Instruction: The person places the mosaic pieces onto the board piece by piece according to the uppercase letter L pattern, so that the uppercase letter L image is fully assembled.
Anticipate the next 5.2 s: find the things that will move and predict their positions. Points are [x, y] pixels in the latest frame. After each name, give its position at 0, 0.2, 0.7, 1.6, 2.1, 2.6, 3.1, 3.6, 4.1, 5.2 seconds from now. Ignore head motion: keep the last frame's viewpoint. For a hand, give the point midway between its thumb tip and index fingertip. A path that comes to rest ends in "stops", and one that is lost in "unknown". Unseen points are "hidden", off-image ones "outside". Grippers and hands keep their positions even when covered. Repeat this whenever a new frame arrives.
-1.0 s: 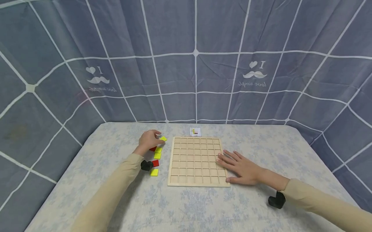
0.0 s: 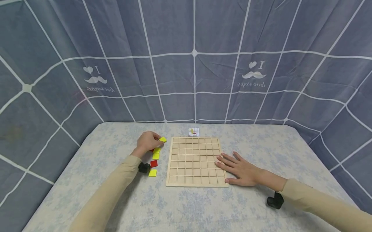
yellow square mosaic tile: [163, 139] [168, 139] [182, 143] [189, 145] stops
yellow square mosaic tile: [153, 173] [153, 173] [153, 173] [153, 173] [153, 173] [153, 173] [153, 173] [153, 173] [153, 173] [162, 160]
left hand: [160, 141] [165, 141] [180, 144] [187, 146] [184, 144] [165, 144] [154, 158] [150, 174] [149, 175] [158, 163]

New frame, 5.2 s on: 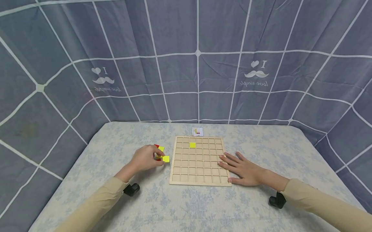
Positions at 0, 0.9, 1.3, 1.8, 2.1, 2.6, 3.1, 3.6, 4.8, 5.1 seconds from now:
yellow square mosaic tile: [166, 159] [188, 149] [192, 149] stops
left hand: [162, 161] [185, 151] [189, 150] [189, 151] [190, 151] [190, 151] [174, 145] [159, 147] stops

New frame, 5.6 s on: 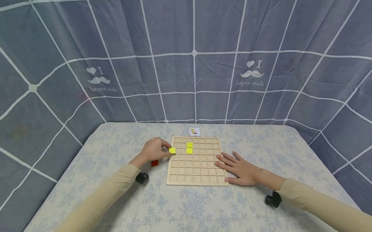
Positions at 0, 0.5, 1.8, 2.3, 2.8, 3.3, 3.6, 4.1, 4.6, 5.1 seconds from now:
yellow square mosaic tile: [172, 150] [186, 155] [189, 156] stops
left hand: [169, 152] [183, 155] [187, 157] [186, 158] [178, 150] [161, 151] [154, 153] [155, 154] stops

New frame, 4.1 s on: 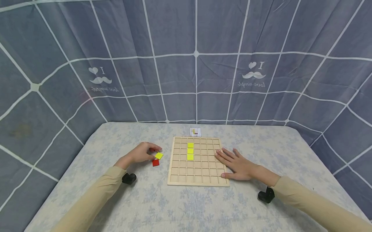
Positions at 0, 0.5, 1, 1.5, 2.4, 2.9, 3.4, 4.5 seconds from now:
yellow square mosaic tile: [159, 155] [159, 156] [159, 155] [162, 153] [186, 160] [190, 162] stops
left hand: [156, 154] [156, 157] [156, 157] [159, 155] [183, 161] [187, 163] [188, 164] [177, 157]

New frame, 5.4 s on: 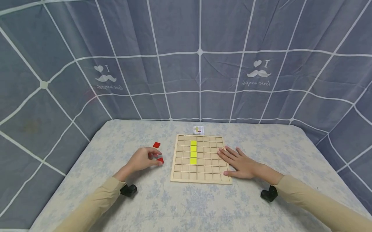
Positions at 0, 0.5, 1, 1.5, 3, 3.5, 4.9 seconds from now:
red square mosaic tile: [160, 160] [160, 161] [160, 162] [160, 162] [192, 155] [200, 160] [201, 161]
left hand: [159, 161] [159, 163] [158, 164] [157, 164] [190, 157] [198, 160] [199, 162]

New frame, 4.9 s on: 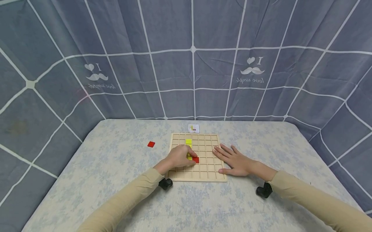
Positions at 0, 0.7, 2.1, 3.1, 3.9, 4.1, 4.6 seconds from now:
red square mosaic tile: [151, 144] [151, 144] [151, 144] [151, 143] [177, 147] [186, 150] [200, 155]
left hand: [194, 161] [179, 151] [149, 145] [150, 144] [177, 149] [185, 152] [199, 158]

